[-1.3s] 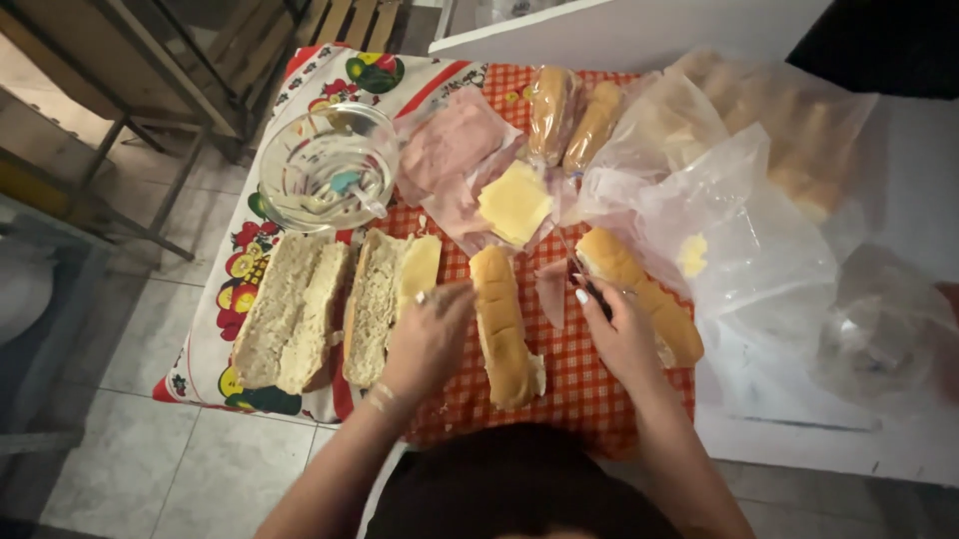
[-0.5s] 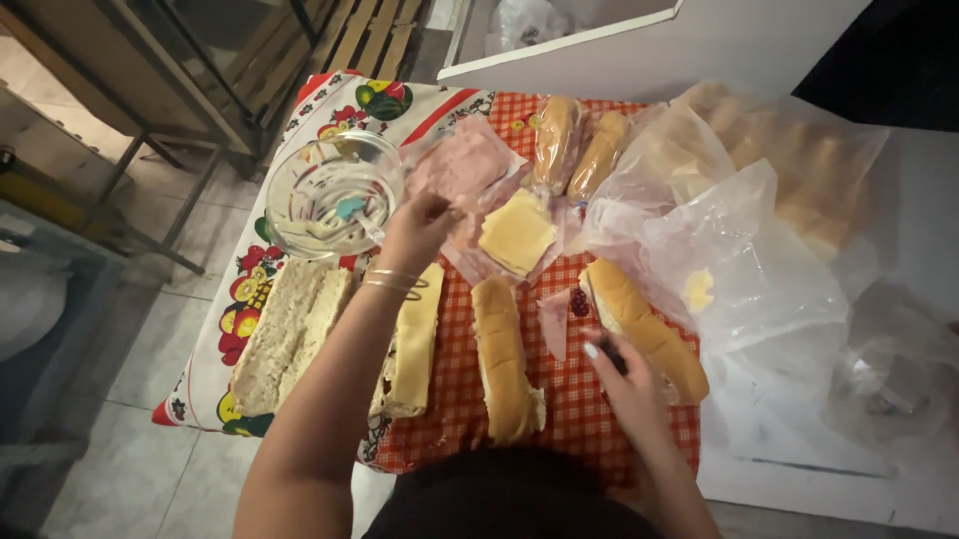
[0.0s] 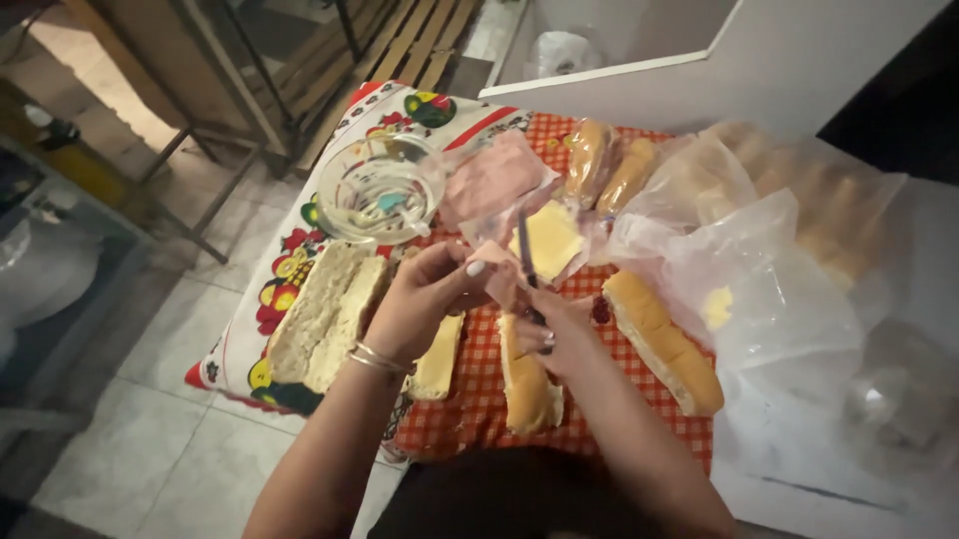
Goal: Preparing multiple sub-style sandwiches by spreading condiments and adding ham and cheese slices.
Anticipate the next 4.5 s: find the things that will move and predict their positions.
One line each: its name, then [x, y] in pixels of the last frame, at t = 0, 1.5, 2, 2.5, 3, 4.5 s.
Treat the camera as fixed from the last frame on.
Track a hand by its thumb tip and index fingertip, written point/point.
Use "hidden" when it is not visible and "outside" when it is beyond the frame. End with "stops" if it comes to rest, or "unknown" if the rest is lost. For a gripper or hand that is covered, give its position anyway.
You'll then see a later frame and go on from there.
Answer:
black-handled knife: [527, 266] [422, 267] [433, 248] [590, 248] [638, 393] [632, 377]
strip of ham: [496, 275] [448, 316] [452, 300] [453, 293] hidden hidden
ham slice: hidden hidden hidden hidden [515, 161] [535, 153]
left hand: [488, 261]/[482, 263] [443, 347]/[425, 310] [450, 348]/[452, 326] [456, 341]/[460, 321] [523, 195]/[522, 198] [578, 171]/[533, 190]
right hand: [519, 287]/[512, 290] [442, 289]/[439, 276] [440, 267]/[439, 249] [589, 260]/[590, 245] [638, 406]/[643, 391] [635, 391]/[637, 382]

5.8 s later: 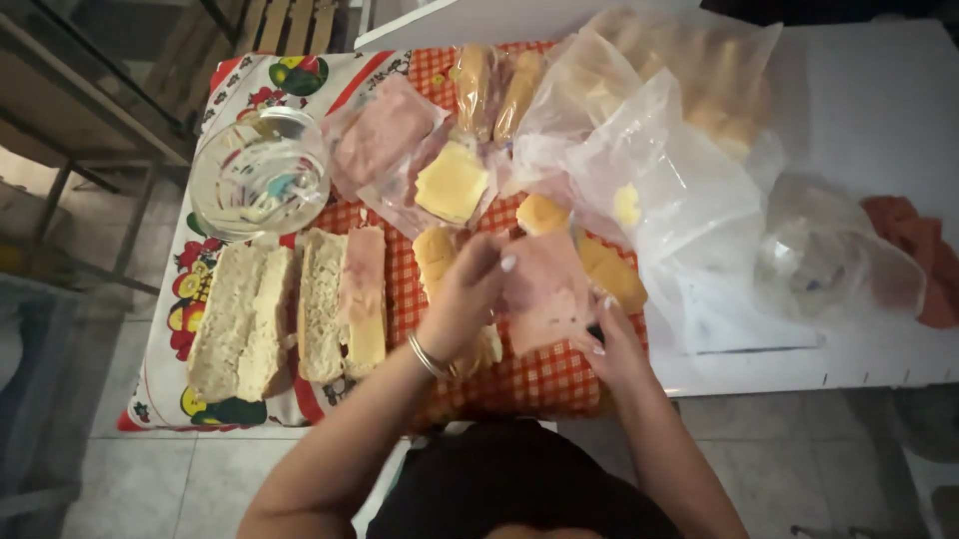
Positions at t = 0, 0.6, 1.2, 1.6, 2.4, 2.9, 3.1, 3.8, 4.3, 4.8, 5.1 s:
black-handled knife: [593, 325] [590, 293] [552, 295] [623, 362] [551, 270] [547, 255] [514, 218] [319, 195] [343, 233] [350, 264] [345, 257]
ham slice: [542, 287] [543, 300] [547, 295] [554, 310] [531, 296] [479, 257] [476, 274] [346, 280] [349, 300] [359, 309] [352, 307]
left hand: [512, 267]/[517, 256] [530, 314]/[513, 276] [531, 327]/[532, 319] [524, 318]/[528, 320] [507, 275]/[514, 274] [455, 255]/[457, 245] [463, 269]/[466, 256] [369, 313]/[352, 303] [369, 352]/[346, 332] [377, 357]/[348, 342] [380, 359]/[365, 360]
right hand: [603, 293]/[585, 296] [589, 319]/[599, 286] [578, 314]/[568, 301] [655, 385]/[636, 375] [554, 295]/[556, 273] [543, 290]/[544, 282] [503, 231]/[500, 236] [342, 267]/[340, 244] [353, 283]/[353, 264] [358, 288]/[363, 275] [359, 290]/[365, 272]

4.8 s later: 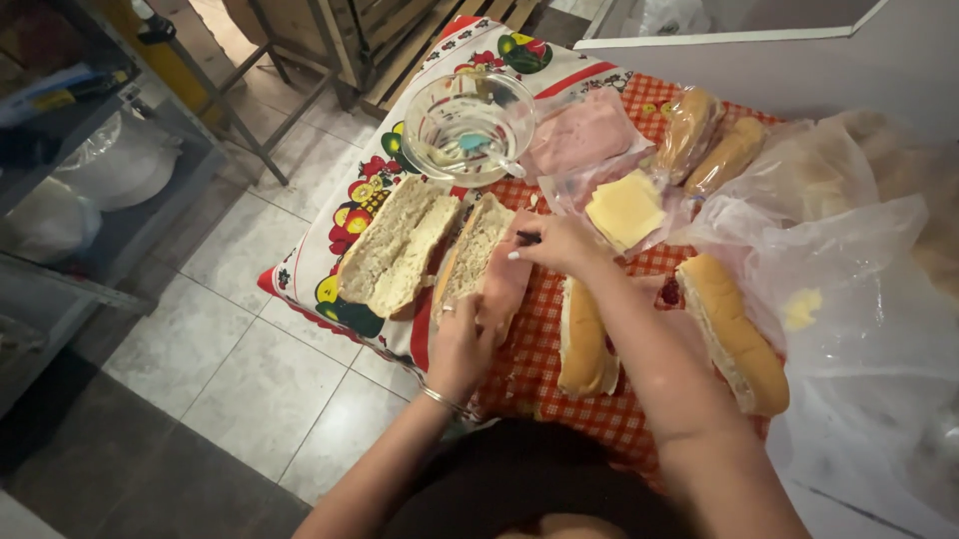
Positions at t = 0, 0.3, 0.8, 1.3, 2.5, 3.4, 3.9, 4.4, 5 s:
black-handled knife: [512, 232] [515, 225] [508, 204] [541, 158] [522, 281] [529, 229] [515, 242] [521, 206] [520, 196]
ham slice: [508, 275] [506, 271] [508, 269] [527, 221] [515, 253] [502, 293] stops
left hand: [501, 325]/[481, 299] [502, 328]/[488, 322] [491, 303]/[463, 263] [510, 247]/[507, 241] [476, 252]/[484, 234] [486, 341]/[503, 321] [456, 336]/[453, 331] [441, 329]/[431, 306] [459, 294]/[449, 299]
right hand: [510, 257]/[517, 248] [513, 258]/[524, 245] [514, 256]/[513, 241] [541, 211]/[540, 198] [513, 303]/[515, 289] [548, 256]/[537, 233] [541, 257]/[535, 242] [523, 216]/[516, 207] [534, 206]/[518, 196]

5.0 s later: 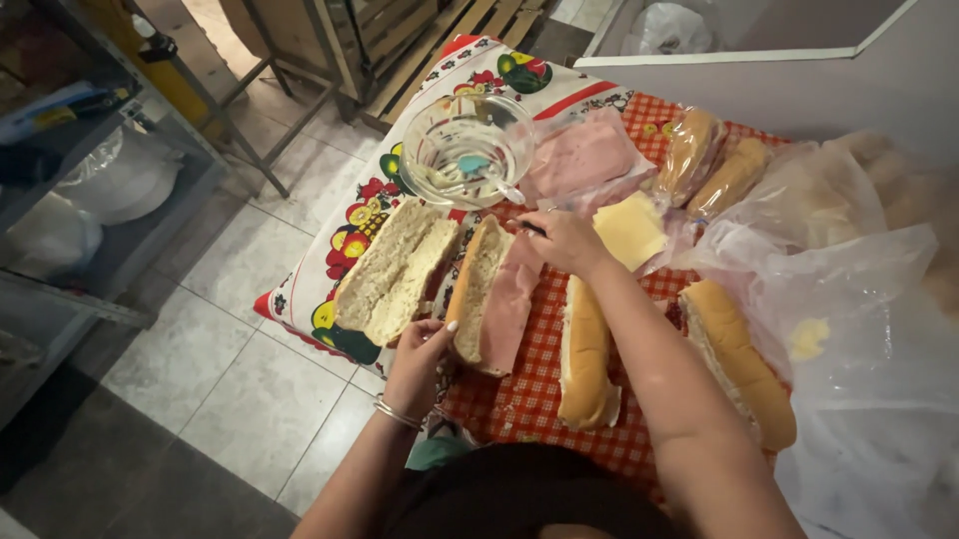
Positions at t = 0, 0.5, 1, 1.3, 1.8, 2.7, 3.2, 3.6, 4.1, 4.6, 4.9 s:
black-handled knife: [518, 223] [534, 208] [543, 227] [548, 226] [569, 229] [712, 388] [735, 387] [704, 406] [711, 405] [711, 403] [732, 397]
split sub roll with cheese: [493, 296] [502, 290] [507, 293] [512, 296] [512, 294] [523, 301] [504, 270] stops
cheese slice: hidden hidden hidden hidden hidden hidden [641, 232] [641, 232] [641, 231] [654, 229] [667, 254]
left hand: [456, 324]/[446, 327] [488, 343]/[463, 317] [503, 340]/[488, 311] [524, 345]/[516, 328] [537, 382]/[516, 304] [550, 283]/[525, 283] [515, 248]/[495, 236] [620, 229]/[613, 202] [612, 232]/[608, 208] [643, 215]/[668, 168] [669, 251]/[669, 232]
right hand: [532, 233]/[516, 222] [544, 240]/[525, 213] [544, 245]/[534, 228] [540, 250]/[540, 231] [557, 259]/[566, 230] [694, 407]/[687, 392] [715, 404]/[710, 390] [700, 411]/[695, 395] [708, 410]/[703, 397] [707, 408]/[699, 406] [726, 400]/[715, 404]

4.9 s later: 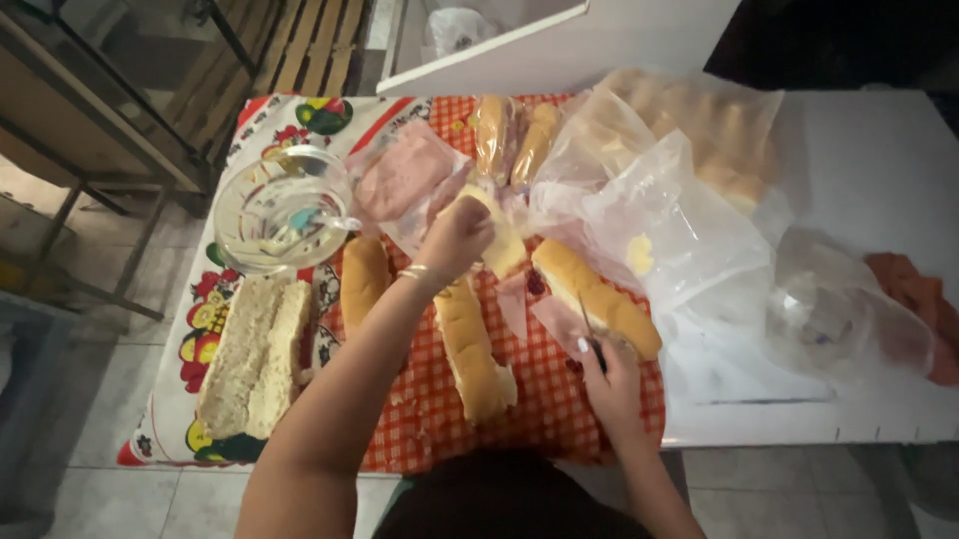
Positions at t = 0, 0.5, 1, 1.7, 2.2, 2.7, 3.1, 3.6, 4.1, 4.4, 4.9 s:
black-handled knife: [590, 332] [600, 338] [596, 365] [570, 387] [601, 370] [573, 364] [564, 364] [603, 307] [415, 274] [252, 288] [263, 296]
cheese slice: [494, 232] [550, 370] [535, 365] [535, 365] [528, 366] [425, 381] [233, 399] [255, 405] [270, 393] [279, 368] [272, 378]
cut half slice of cheese: hidden hidden hidden [547, 347] [547, 347] [547, 347] [547, 347] [571, 316] [402, 301] [267, 318] [288, 323]
left hand: [497, 229]/[491, 212] [538, 375]/[518, 352] [564, 450]/[544, 408] [542, 407]/[533, 386] [538, 393]/[542, 368] [427, 383]/[415, 359] [224, 388]/[236, 379] [260, 377]/[262, 377] [269, 364]/[276, 349] [267, 389]/[263, 373] [300, 360]/[282, 350]
right hand: [585, 338]/[582, 345] [570, 370]/[582, 367] [606, 387]/[598, 360] [607, 417]/[587, 402] [595, 389]/[590, 351] [574, 378]/[565, 349] [582, 370]/[570, 349] [596, 334]/[601, 317] [408, 305]/[413, 283] [258, 324]/[255, 309] [276, 303]/[276, 291]

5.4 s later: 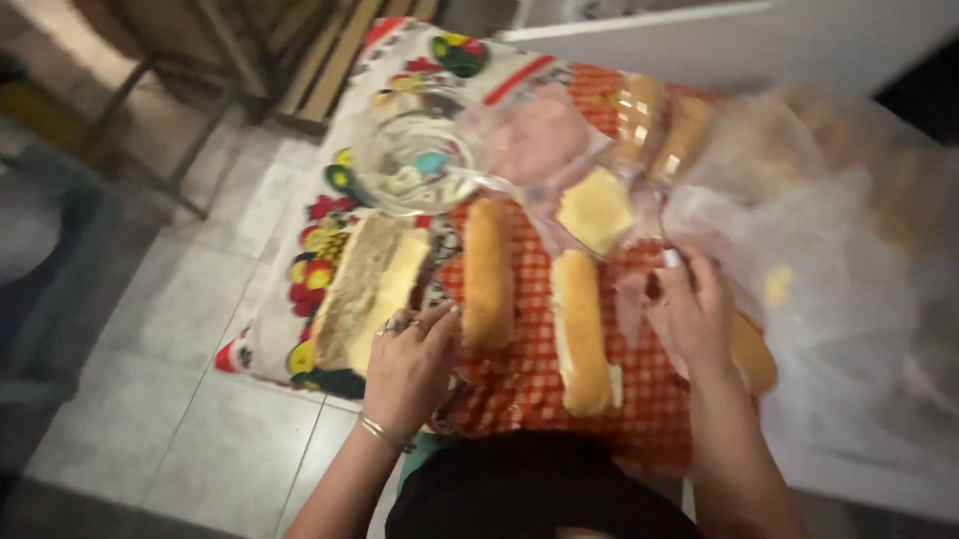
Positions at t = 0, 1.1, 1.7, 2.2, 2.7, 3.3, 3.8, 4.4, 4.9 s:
black-handled knife: [664, 240] [721, 333] [706, 303] [719, 369] [699, 373] [702, 368] [711, 372] [708, 352] [740, 369]
ham slice: hidden [562, 136] [562, 136] [562, 136] [569, 119] [583, 114] [607, 107] [696, 363] [706, 381]
left hand: [457, 331]/[461, 314] [656, 418]/[660, 407] [618, 381]/[625, 371] [573, 172]/[582, 156] [636, 136]/[583, 129] [634, 137]/[570, 100] [592, 74]/[587, 84] [683, 357]/[685, 342] [636, 399]/[651, 375]
right hand: [669, 263]/[669, 247] [712, 350]/[714, 334] [691, 326]/[703, 312] [713, 387]/[731, 365] [694, 385]/[710, 366] [698, 383]/[712, 363] [706, 384]/[715, 365] [704, 385]/[693, 381] [732, 389]/[741, 366]

